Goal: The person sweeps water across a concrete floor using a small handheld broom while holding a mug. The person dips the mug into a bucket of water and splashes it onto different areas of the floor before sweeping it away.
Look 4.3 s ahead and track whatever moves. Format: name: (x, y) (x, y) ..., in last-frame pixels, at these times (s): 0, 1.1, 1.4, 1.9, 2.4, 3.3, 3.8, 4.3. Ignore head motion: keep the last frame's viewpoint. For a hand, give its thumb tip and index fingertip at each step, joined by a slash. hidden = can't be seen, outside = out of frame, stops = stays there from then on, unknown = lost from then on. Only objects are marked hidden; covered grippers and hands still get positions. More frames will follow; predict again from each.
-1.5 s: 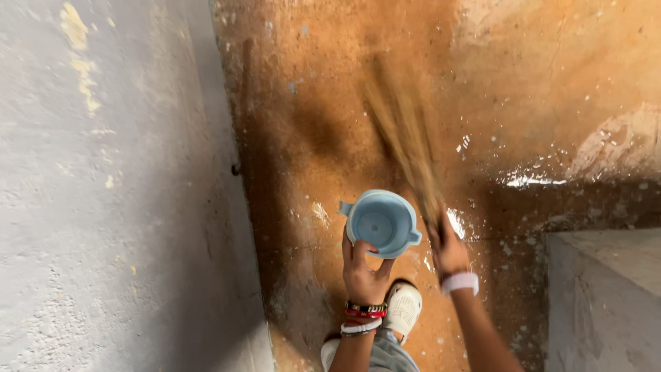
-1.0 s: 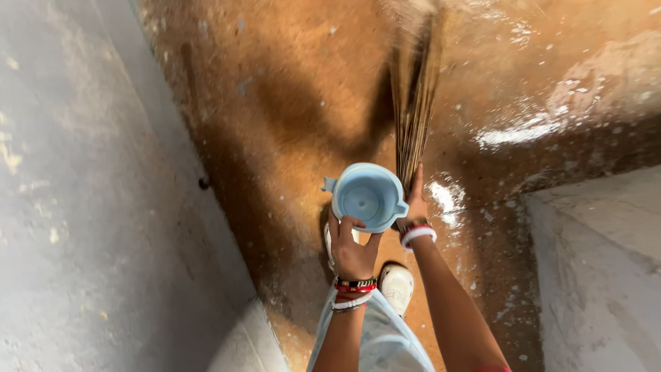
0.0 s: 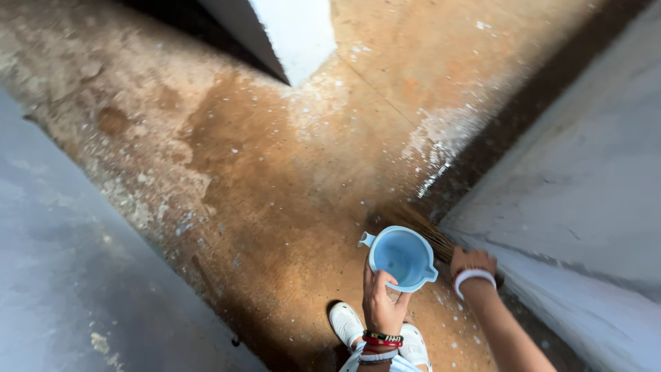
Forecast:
light blue plastic mug: (401, 258) (424, 289) (404, 292) (362, 263) (504, 48) outside outside outside
handheld straw broom: (439, 244) (457, 256) (451, 269) (429, 233) (515, 92) outside outside outside
left hand: (412, 288)/(391, 282) (430, 320)/(410, 312) (412, 324)/(388, 318) (382, 297)/(349, 293) (499, 97)/(474, 75) outside outside outside
right hand: (456, 269)/(461, 253) (469, 261)/(471, 244) (466, 289)/(467, 266) (437, 295)/(445, 290) (508, 132)/(499, 142) outside/(626, 4) outside outside

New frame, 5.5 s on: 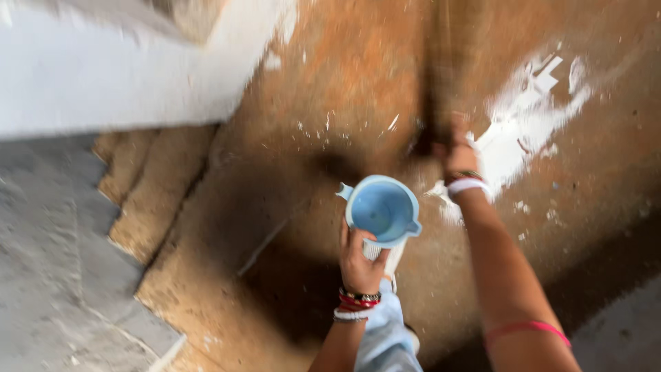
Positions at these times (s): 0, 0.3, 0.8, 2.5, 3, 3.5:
light blue plastic mug: (381, 211) (330, 271) (286, 309) outside outside outside
handheld straw broom: (446, 72) (356, 181) (391, 185) outside (172, 308) (322, 353)
left hand: (392, 241)/(371, 237) (343, 299)/(323, 298) (300, 331)/(283, 336) outside outside outside
right hand: (436, 154)/(452, 120) (416, 239)/(412, 213) (386, 243)/(392, 231) outside (227, 362)/(220, 338) outside

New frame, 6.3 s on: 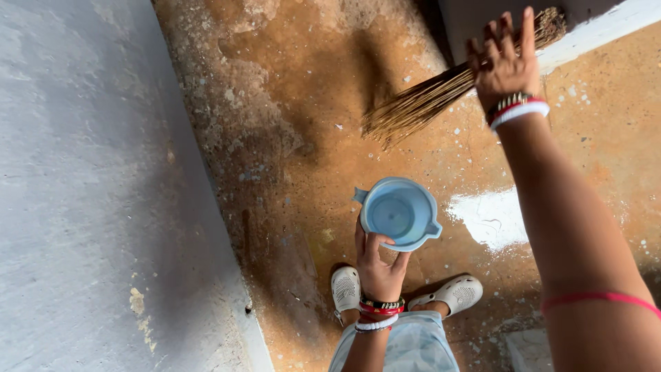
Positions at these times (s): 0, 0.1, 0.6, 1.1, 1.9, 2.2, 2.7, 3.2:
light blue plastic mug: (398, 214) (401, 214) (447, 290) outside outside outside outside outside
left hand: (410, 241)/(388, 241) (413, 243)/(391, 242) (444, 339)/(422, 331) outside outside outside outside outside
right hand: (481, 77)/(473, 39) (476, 94)/(465, 71) (480, 299)/(485, 292) outside outside outside outside outside

